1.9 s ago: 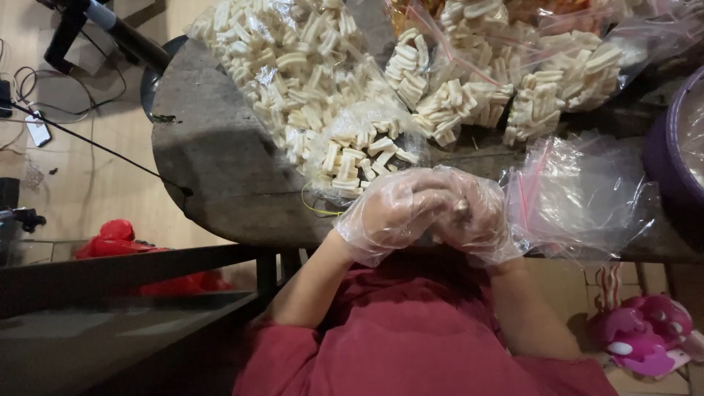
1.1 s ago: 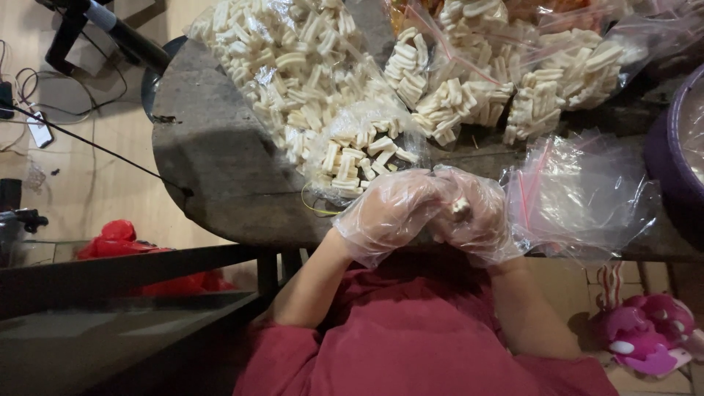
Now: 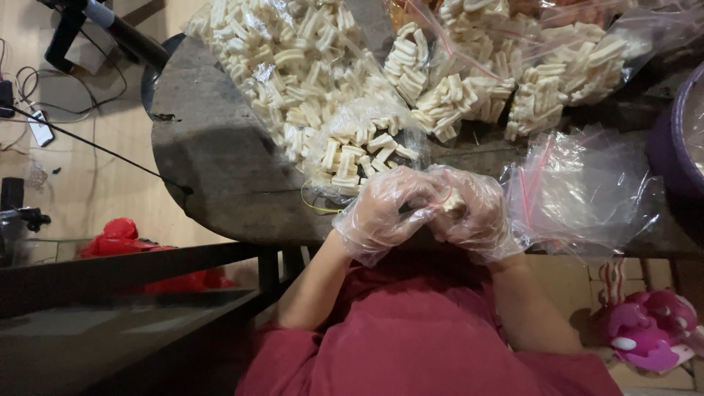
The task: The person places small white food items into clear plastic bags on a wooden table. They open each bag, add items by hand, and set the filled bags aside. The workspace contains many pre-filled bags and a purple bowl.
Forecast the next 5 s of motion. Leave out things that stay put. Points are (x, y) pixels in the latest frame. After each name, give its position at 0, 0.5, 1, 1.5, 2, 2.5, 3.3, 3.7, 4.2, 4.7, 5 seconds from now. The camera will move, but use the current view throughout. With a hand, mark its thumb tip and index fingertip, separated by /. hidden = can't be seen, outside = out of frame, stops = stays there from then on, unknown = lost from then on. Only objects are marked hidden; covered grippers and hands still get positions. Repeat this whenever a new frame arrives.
small clear zip bag of white snack sticks: (435, 207) (432, 208) (426, 220) (404, 217) (385, 233) (375, 240) (368, 204) (360, 193) (371, 211) (365, 217) (363, 210)
small bunch of white snack sticks: (453, 204) (452, 203) (426, 210) (400, 217) (381, 241) (371, 243) (364, 206) (357, 197) (358, 203) (359, 209) (359, 213)
small bunch of white snack sticks: hidden hidden hidden hidden (369, 181) (369, 181) (396, 158) (412, 144) hidden hidden hidden
left hand: (440, 209)/(435, 204) (437, 202)/(438, 192) (439, 221)/(428, 216) (421, 236)/(425, 191) (414, 243)/(406, 202) (399, 275)/(400, 239) (383, 231)/(384, 203) (407, 206)/(386, 182) (394, 213)/(397, 185) (387, 193)/(398, 184) (407, 228)/(378, 164)
right hand: (433, 191)/(435, 193) (431, 193)/(423, 197) (427, 232)/(440, 215) (421, 224)/(430, 218) (386, 248)/(378, 230) (367, 187)/(366, 160) (374, 190)/(377, 173) (407, 157)/(419, 129) (376, 231)/(369, 198) (380, 238)/(367, 229) (381, 225)/(381, 218)

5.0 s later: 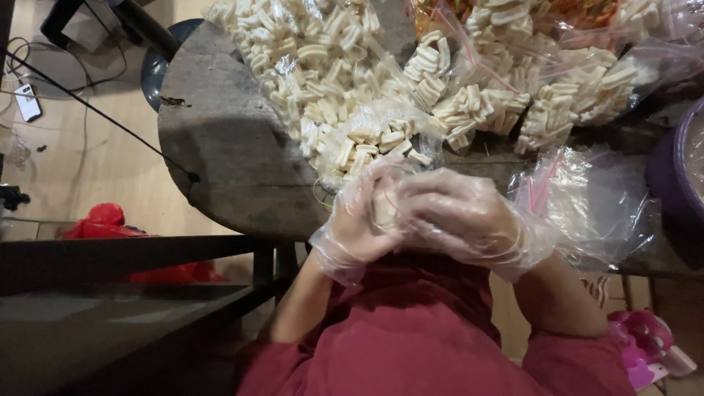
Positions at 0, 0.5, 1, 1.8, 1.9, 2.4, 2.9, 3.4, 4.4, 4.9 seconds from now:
small clear zip bag of white snack sticks: (388, 207) (407, 203) (406, 203) (409, 212) (412, 214) (415, 204) (370, 199) (387, 193) (400, 194) (398, 196)
left hand: (430, 228)/(407, 162) (414, 242)/(419, 188) (410, 207)/(422, 193) (416, 208)/(423, 170) (401, 186)/(416, 194) (445, 241)/(420, 174) (411, 219)/(385, 171) (393, 181)/(387, 164) (420, 180)/(413, 184) (395, 172)/(396, 181)
right hand: (408, 222)/(408, 216) (441, 207)/(440, 211) (414, 198)/(415, 179) (442, 220)/(425, 199) (441, 229)/(432, 197) (422, 224)/(416, 212) (416, 160)/(417, 158) (414, 165)/(404, 144) (410, 185)/(416, 181) (410, 199)/(410, 185)

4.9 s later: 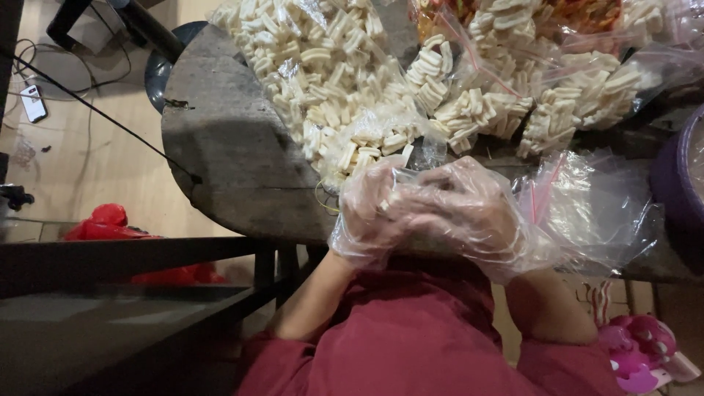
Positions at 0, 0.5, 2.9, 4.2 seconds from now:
left hand: (396, 176)/(396, 186) (448, 223)/(418, 164) (505, 207)/(501, 202) (566, 217)/(579, 180)
right hand: (410, 203)/(410, 190) (423, 201)/(424, 201) unknown

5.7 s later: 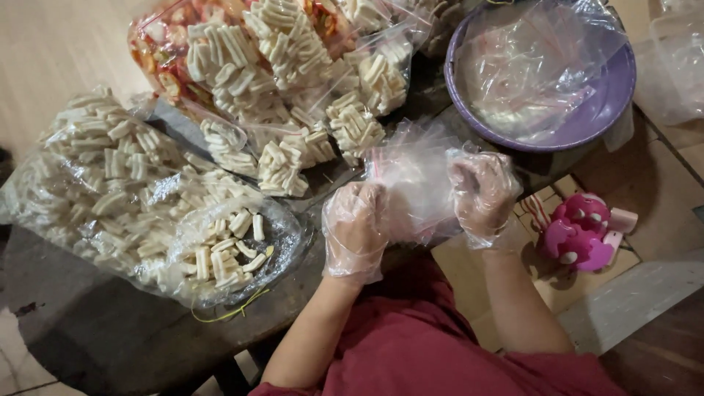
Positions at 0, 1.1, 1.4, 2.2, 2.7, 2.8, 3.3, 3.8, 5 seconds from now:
small empty clear zip bag: (416, 185) (411, 200) (403, 203) (357, 226) (266, 264) (260, 278) (263, 286) (252, 284) (277, 290)
left hand: (382, 195)/(379, 203) (386, 213)/(385, 211) (364, 209)/(369, 207) (339, 216)/(340, 208) (218, 267)/(249, 263) (208, 279)/(249, 269) (256, 303)/(262, 288) (252, 292)/(241, 290) (270, 282)/(268, 303)
right hand: (450, 165)/(453, 166) (444, 208)/(457, 173) (450, 189)/(443, 160) (457, 153)/(410, 151) (447, 177)/(449, 142) (434, 210)/(444, 187) (285, 275)/(279, 239) (283, 274)/(298, 243) (295, 288)/(287, 285)

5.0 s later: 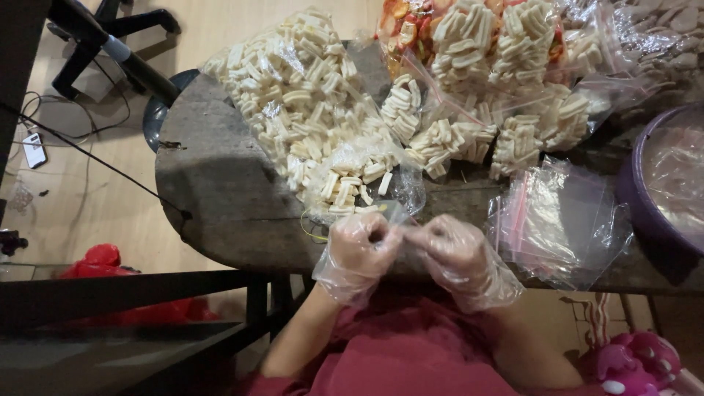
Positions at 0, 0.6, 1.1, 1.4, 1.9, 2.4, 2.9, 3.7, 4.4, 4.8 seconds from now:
small empty clear zip bag: (404, 236) (422, 209) (429, 226) (455, 282) (423, 284) (445, 273) (441, 276) (410, 270) (425, 275) (418, 244)
left hand: (402, 227)/(389, 243) (410, 230)/(382, 188) (399, 226)/(388, 212) (450, 300)/(474, 292) (428, 276)/(409, 269) (438, 296)/(434, 285) (437, 276)/(426, 267) (411, 252)/(410, 260) (432, 297)/(414, 288) (435, 260)/(423, 263)
right hand: (417, 245)/(411, 238) (456, 239)/(456, 209) (461, 235)/(460, 217) (436, 293)/(447, 275) (434, 264)/(428, 269) (432, 260)/(433, 253) (446, 245)/(447, 253) (419, 289)/(415, 281) (417, 283)/(415, 278) (407, 300)/(402, 203)

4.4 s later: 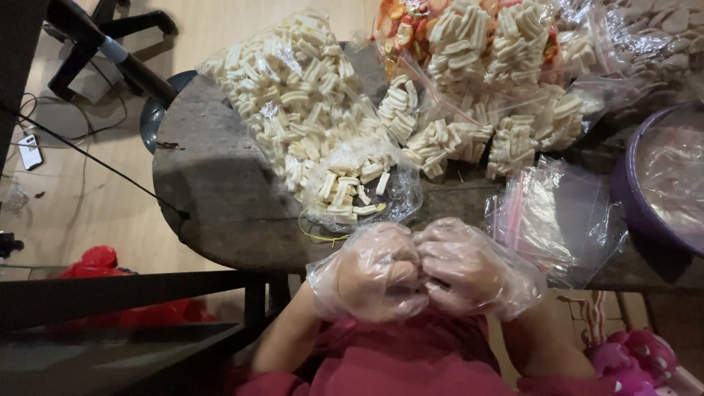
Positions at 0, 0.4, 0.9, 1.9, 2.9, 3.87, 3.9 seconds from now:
small empty clear zip bag: (421, 273) (414, 242) (417, 248) (424, 239) (422, 244) (425, 234) (424, 234)
left hand: (428, 294)/(411, 285) (431, 257)/(419, 260) (420, 265)/(410, 263) (404, 240)/(421, 229) (410, 242)/(423, 226) (390, 217)/(403, 218) (389, 218)/(401, 218)
right hand: (413, 281)/(412, 276) (403, 297)/(398, 201) (410, 264)/(401, 222) (440, 233)/(436, 224) (431, 260)/(430, 231) (461, 222)/(453, 228) (465, 220)/(455, 225)

